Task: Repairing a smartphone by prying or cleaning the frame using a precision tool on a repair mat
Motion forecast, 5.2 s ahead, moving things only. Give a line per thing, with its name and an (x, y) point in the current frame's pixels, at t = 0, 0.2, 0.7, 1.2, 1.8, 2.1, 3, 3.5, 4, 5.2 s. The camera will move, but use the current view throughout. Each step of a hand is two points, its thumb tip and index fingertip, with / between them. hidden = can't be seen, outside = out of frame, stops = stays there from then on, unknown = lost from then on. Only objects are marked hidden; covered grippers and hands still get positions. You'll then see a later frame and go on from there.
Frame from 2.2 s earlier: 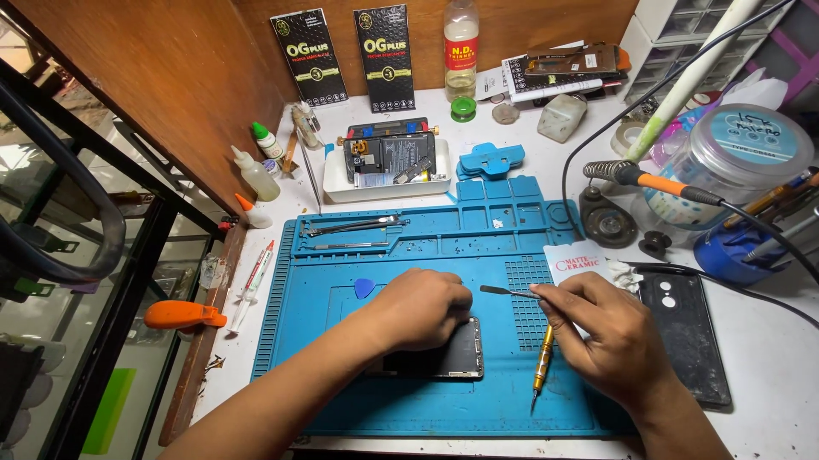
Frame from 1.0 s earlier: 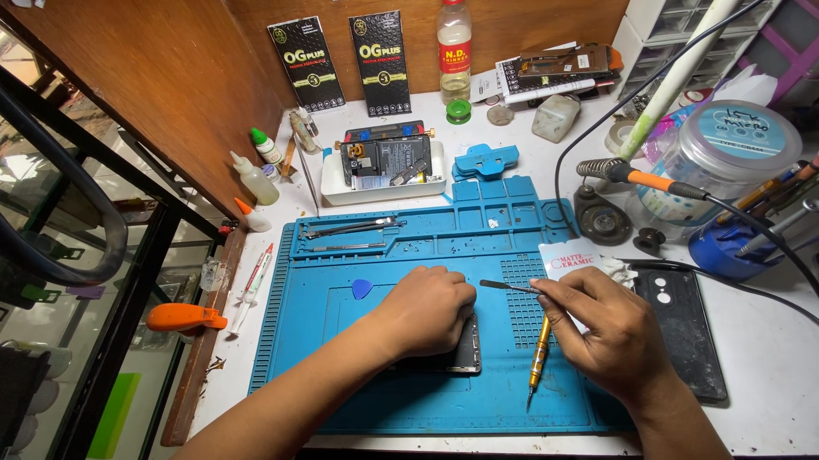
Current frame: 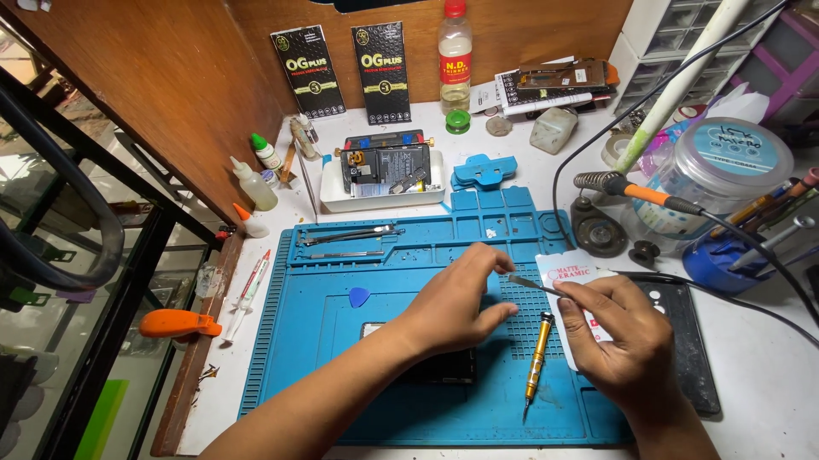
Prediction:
smartphone frame: (429, 364) (429, 364) (429, 364) (436, 361) (424, 383) (421, 377) (407, 357) (395, 348) (397, 344) (386, 353)
metal pry tool: (548, 289) (548, 290) (541, 289) (538, 292) (539, 292) (539, 293) (503, 326) (498, 332) (508, 332) (458, 335)
left hand: (513, 309)/(505, 279) (494, 271)/(507, 266) (483, 265)/(482, 274) (433, 397)/(445, 328) (470, 353)/(399, 265) (416, 336)/(454, 309) (380, 411)/(377, 314) (373, 395)/(368, 311) (373, 389)/(382, 325) (370, 393)/(382, 329)
right hand: (561, 301)/(555, 285) (561, 300)/(557, 282) (557, 296)/(554, 280) (552, 302)/(548, 286) (552, 303)/(549, 288) (554, 304)/(550, 288) (527, 344)/(500, 319) (520, 346)/(496, 326) (535, 350)/(508, 325) (475, 347)/(466, 333)

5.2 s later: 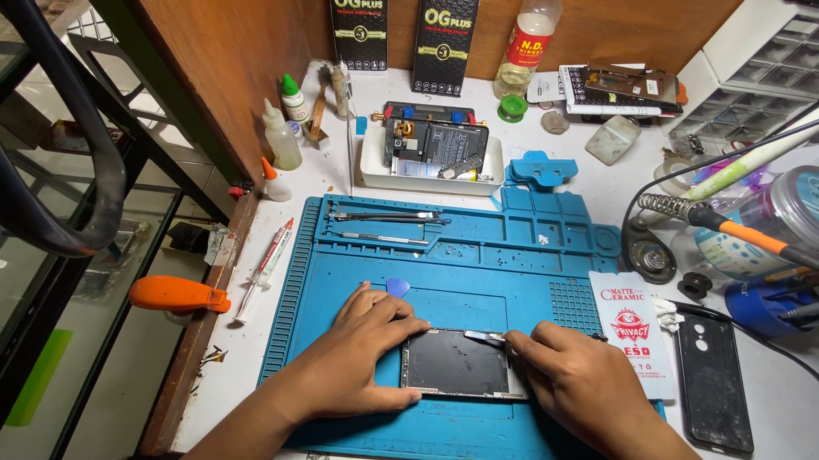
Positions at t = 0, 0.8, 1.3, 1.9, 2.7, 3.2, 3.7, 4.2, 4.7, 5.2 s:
metal pry tool: (504, 341) (505, 341) (497, 339) (549, 331) (558, 342) (559, 342) (556, 342) (558, 341) (549, 342) (548, 344)
right hand: (523, 357)/(513, 340) (517, 360)/(508, 341) (515, 365)/(504, 339) (568, 356)/(547, 329) (586, 367)/(559, 338) (585, 369)/(562, 337) (584, 369)/(559, 341) (583, 368)/(561, 340) (578, 365)/(553, 338) (575, 365)/(550, 339)

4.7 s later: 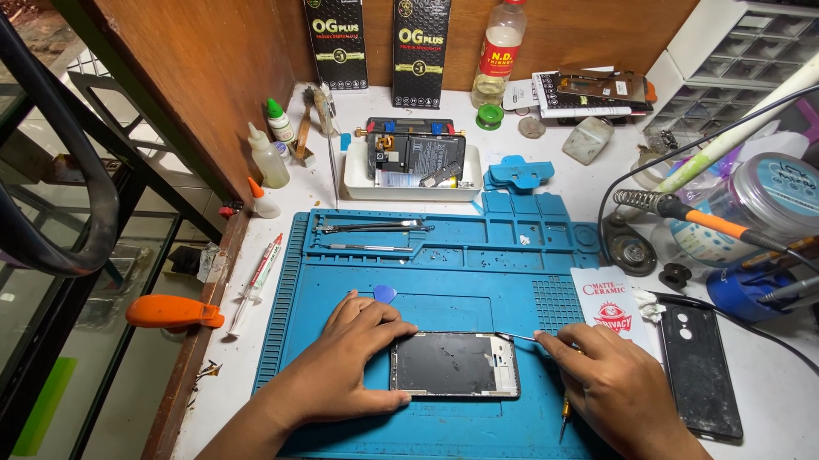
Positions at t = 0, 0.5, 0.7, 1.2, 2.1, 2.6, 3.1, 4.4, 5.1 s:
metal pry tool: (535, 340) (533, 342) (518, 345) (528, 341) (478, 335) (468, 336) (467, 337) (516, 337) (501, 336)
right hand: (564, 361)/(538, 336) (561, 361)/(533, 337) (549, 361)/(524, 335) (552, 363)/(527, 335) (503, 354)/(483, 331) (493, 355)/(472, 330) (489, 352)/(468, 331) (542, 359)/(518, 335) (518, 350)/(500, 331)

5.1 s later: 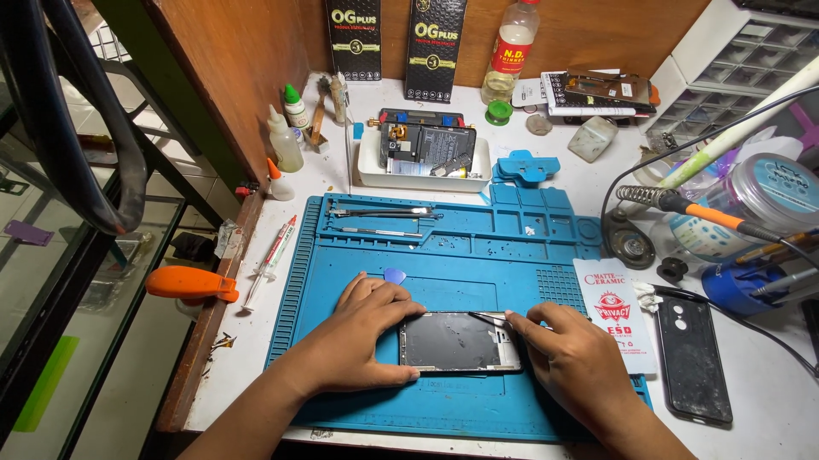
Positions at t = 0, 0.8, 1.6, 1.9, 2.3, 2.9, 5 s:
metal pry tool: (507, 319) (493, 318) (515, 318) (542, 310) (529, 317) (511, 307) (552, 328)
left hand: (416, 377)/(427, 312) (417, 379)/(426, 312) (414, 380)/(425, 311) (412, 379)/(430, 316) (413, 378)/(431, 316) (412, 367)/(414, 283) (445, 415)/(403, 331)
right hand: (522, 334)/(506, 315) (510, 332)/(497, 315) (535, 333)/(521, 312) (555, 328)/(540, 298) (536, 328)/(521, 305) (510, 330)/(504, 319) unknown

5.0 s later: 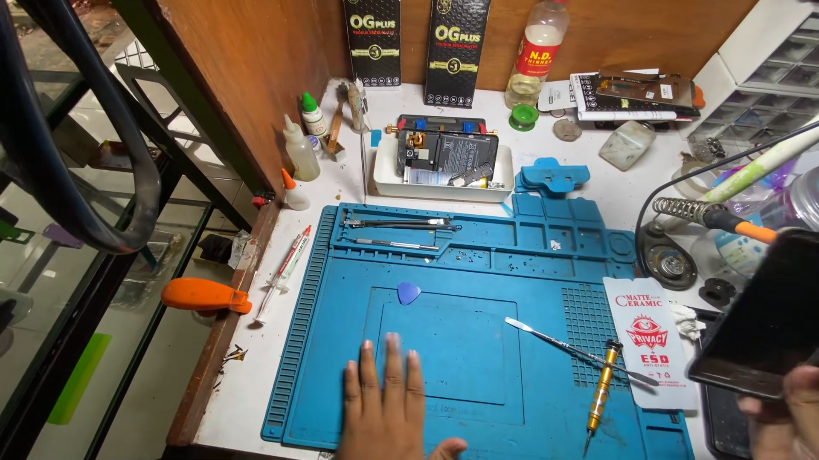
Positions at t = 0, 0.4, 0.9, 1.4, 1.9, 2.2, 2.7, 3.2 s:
smartphone frame: hidden (539, 338) (470, 366) (457, 382) (466, 399) (446, 381) (449, 357) (452, 363)
metal pry tool: (578, 353) (578, 353) (578, 353) (578, 353) (578, 353) (568, 349) (557, 362) (518, 381)
left hand: (459, 442)/(416, 353) (484, 452)/(477, 425) (453, 344)/(464, 315) (446, 427)/(469, 330) (453, 448)/(481, 345) (446, 363)/(468, 324) (446, 339)/(458, 321) (451, 336)/(457, 323)

